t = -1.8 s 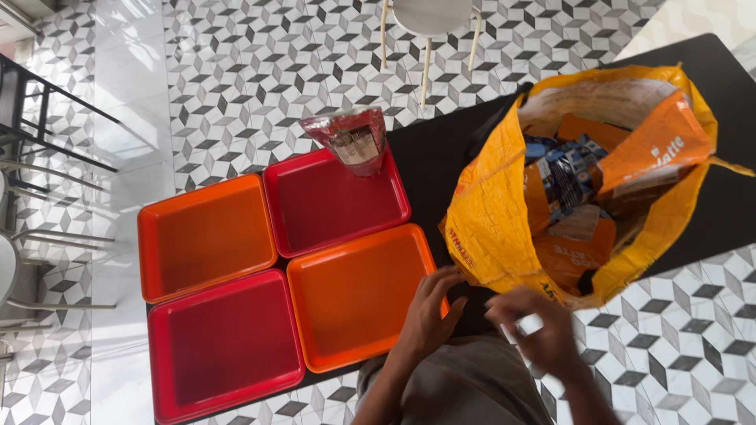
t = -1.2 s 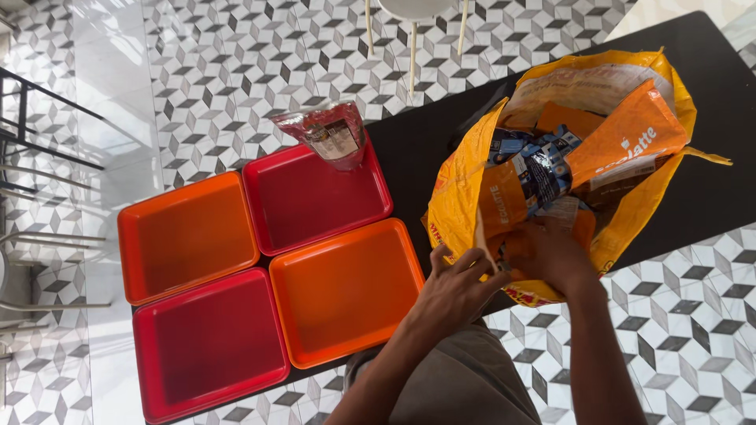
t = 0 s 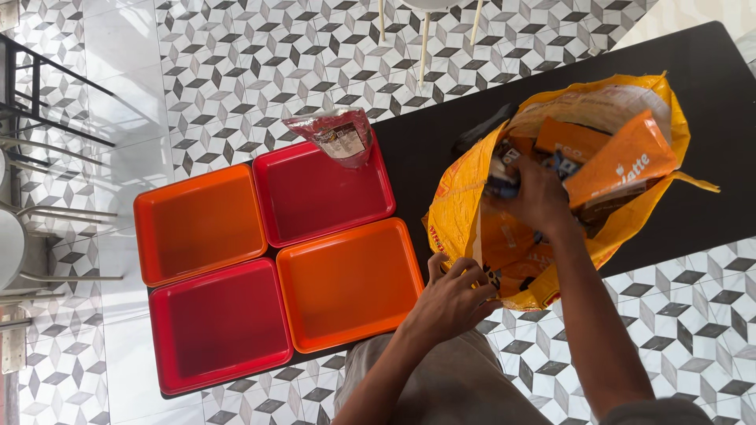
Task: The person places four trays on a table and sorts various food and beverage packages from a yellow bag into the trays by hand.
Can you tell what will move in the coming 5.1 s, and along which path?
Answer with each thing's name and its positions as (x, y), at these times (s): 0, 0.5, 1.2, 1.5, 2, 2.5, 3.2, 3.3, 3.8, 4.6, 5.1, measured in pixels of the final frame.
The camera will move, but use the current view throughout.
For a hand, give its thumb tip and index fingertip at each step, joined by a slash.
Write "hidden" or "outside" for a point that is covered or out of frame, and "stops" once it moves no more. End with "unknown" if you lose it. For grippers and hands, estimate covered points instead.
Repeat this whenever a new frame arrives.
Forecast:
orange and blue Eco Latte pouch: (501, 195) (491, 210) (576, 179) (613, 187) (517, 204) (390, 267) (384, 285) (385, 273) (391, 277) (347, 257) (338, 247)
left hand: (497, 309)/(490, 298) (492, 305)/(488, 294) (486, 258)/(476, 236) (510, 244)/(486, 206) (427, 210)/(429, 207) (353, 263)/(344, 287) (378, 281)/(377, 292) (389, 291)/(385, 300) (395, 303)/(390, 310) (338, 277)/(332, 278) (275, 227)/(283, 227)
right hand: (485, 204)/(511, 167) (477, 219)/(495, 175) (622, 172)/(644, 137) (708, 185)/(703, 165) (604, 191)/(589, 175) (430, 237)/(407, 238) (402, 248)/(383, 259) (405, 247)/(388, 258) (401, 241)/(394, 262) (357, 279)/(345, 256) (374, 247)/(371, 243)

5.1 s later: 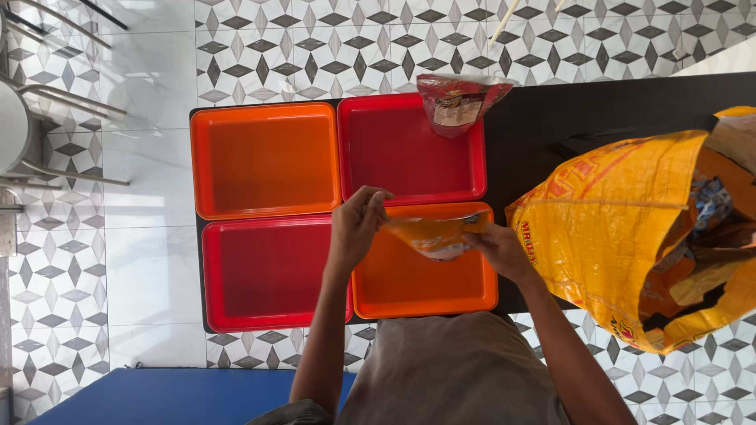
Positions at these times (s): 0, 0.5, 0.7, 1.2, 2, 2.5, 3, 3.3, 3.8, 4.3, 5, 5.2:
orange and blue Eco Latte pouch: (437, 234) (445, 231) (412, 207) (279, 121) (271, 119) (284, 118) stops
large yellow woven bag: (647, 233) (647, 233) (647, 233) (647, 233) (647, 233) (647, 233) (647, 233) (647, 233) (647, 233) (663, 221) stops
left hand: (384, 202)/(390, 202) (431, 252)/(419, 216) (400, 230)/(393, 209) (283, 147)/(265, 123) (256, 131)/(251, 121) (283, 151)/(254, 133) (367, 227)/(363, 215) (428, 264)/(426, 252) (583, 281)/(588, 265) (657, 299)/(667, 285) (668, 313)/(651, 282) (663, 326)/(651, 306)
right hand: (468, 239)/(461, 232) (476, 236)/(469, 229) (448, 210)/(441, 205) (329, 116)/(326, 119) (309, 116)/(306, 113) (337, 130)/(334, 117) (416, 210)/(409, 201) (471, 252)/(460, 240) (608, 293)/(593, 280) (630, 297)/(639, 274) (696, 256)/(692, 244) (667, 240)/(665, 220)

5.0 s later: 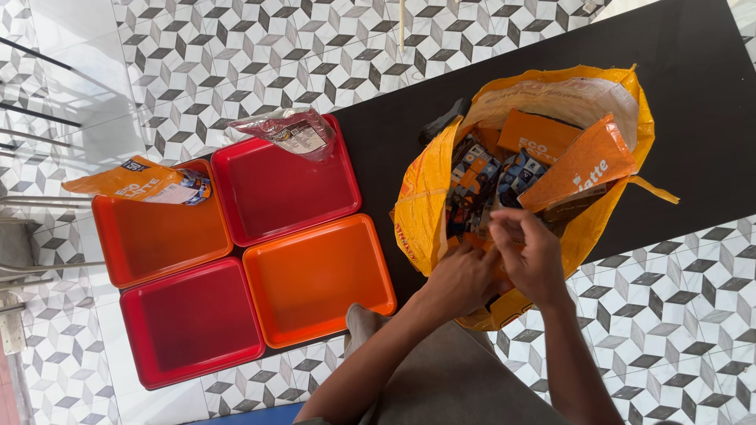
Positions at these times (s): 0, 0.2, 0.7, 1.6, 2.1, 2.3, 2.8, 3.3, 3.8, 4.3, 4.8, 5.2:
folded blue-patterned Eco Latte pouch: (472, 183) (472, 183) (467, 195) (459, 210) (470, 214) (472, 218) (497, 248) (478, 254) (381, 262) (316, 306) (260, 306) (220, 282)
large yellow woven bag: (523, 191) (527, 191) (527, 184) (534, 185) (535, 188) (533, 188) (533, 188) (538, 216) stops
left hand: (503, 287)/(491, 258) (505, 300)/(501, 281) (437, 281)/(434, 253) (467, 226)/(446, 227) (461, 220)/(445, 239) (462, 223)/(448, 234) (457, 220)/(456, 223) (462, 278)/(449, 226) (372, 286)/(354, 251) (285, 326)/(280, 286) (238, 323)/(235, 279) (213, 296)/(205, 274)
right hand: (492, 229)/(493, 217) (472, 219)/(469, 199) (455, 196)/(467, 151) (460, 222)/(466, 174) (466, 232)/(483, 181) (469, 234)/(489, 196) (525, 241)/(520, 222) (527, 228)/(499, 216) (390, 289)/(405, 231) (305, 308)/(329, 255) (242, 308)/(269, 272) (211, 293)/(219, 262)

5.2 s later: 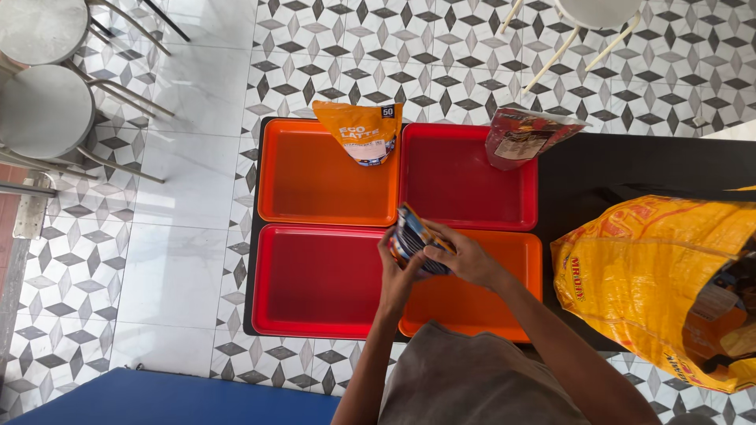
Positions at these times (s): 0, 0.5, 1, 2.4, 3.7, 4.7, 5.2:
folded blue-patterned Eco Latte pouch: (418, 242) (372, 200) (358, 185) (370, 187) (369, 169) stops
left hand: (422, 253)/(393, 228) (376, 212)/(347, 200) (361, 191)/(341, 194) (365, 207)/(371, 172) (355, 192)/(337, 187) (526, 273)/(525, 266) (652, 316)/(654, 306)
right hand: (426, 249)/(422, 221) (388, 208)/(384, 183) (377, 191)/(376, 177) (373, 193)/(381, 167) (404, 195)/(417, 173) (581, 306)/(571, 290) outside

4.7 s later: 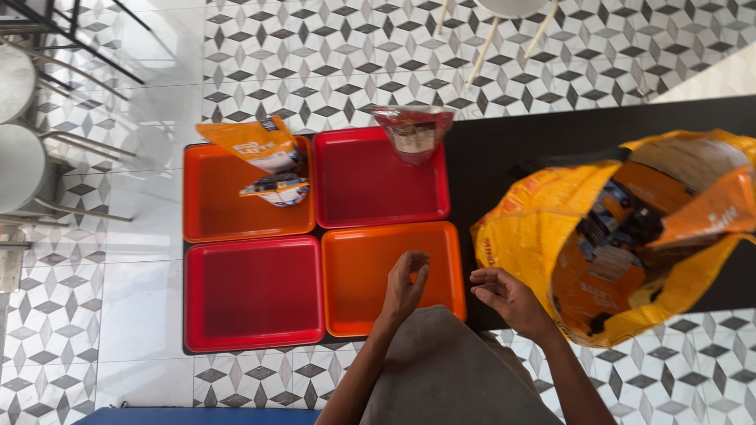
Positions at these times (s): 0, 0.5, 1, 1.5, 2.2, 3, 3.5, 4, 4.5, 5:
brown and orange Ecolatte pouch: (709, 213) (709, 213) (709, 213) (709, 213) (696, 215) (715, 217) (526, 218) (443, 236) (411, 242) (476, 273)
left hand: (427, 266)/(426, 259) (522, 294)/(523, 284) (614, 296)/(624, 278) (649, 272)/(661, 242) (657, 262)/(684, 239) (574, 261)/(554, 234) (487, 273)/(482, 255) (431, 278)/(433, 263) (409, 285)/(413, 270) (438, 287)/(440, 283)
right hand: (479, 292)/(474, 278) (683, 402)/(669, 389) outside outside (599, 260)/(656, 239) (599, 280)/(599, 257) (520, 286)/(519, 253) (469, 293)/(472, 259) (480, 270)/(474, 273) (513, 258)/(502, 249)

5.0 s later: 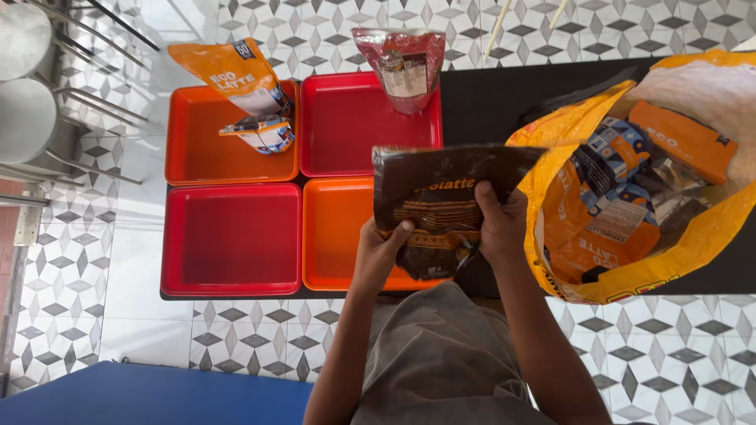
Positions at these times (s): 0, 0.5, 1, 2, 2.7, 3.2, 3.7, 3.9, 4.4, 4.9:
brown and orange Ecolatte pouch: (443, 201) (431, 205) (420, 216) (436, 234) (398, 204) (365, 258) (423, 268) (475, 252) (509, 237) (489, 232)
left hand: (405, 218)/(410, 218) (385, 207)/(408, 200) (346, 208)/(367, 216) (351, 210)/(371, 220) (349, 214)/(370, 203) (364, 226)/(385, 224) (373, 214)/(393, 220) (386, 215)/(406, 225) (410, 254)/(420, 254) (398, 243)/(412, 244)
right hand: (485, 186)/(477, 179) (467, 202)/(468, 197) (478, 227)/(483, 233) (483, 205)/(495, 200) (468, 249)/(457, 228) (418, 242)/(416, 246) (426, 242)/(420, 252) (449, 236)/(438, 243) (470, 220)/(452, 221) (473, 206)/(448, 209)

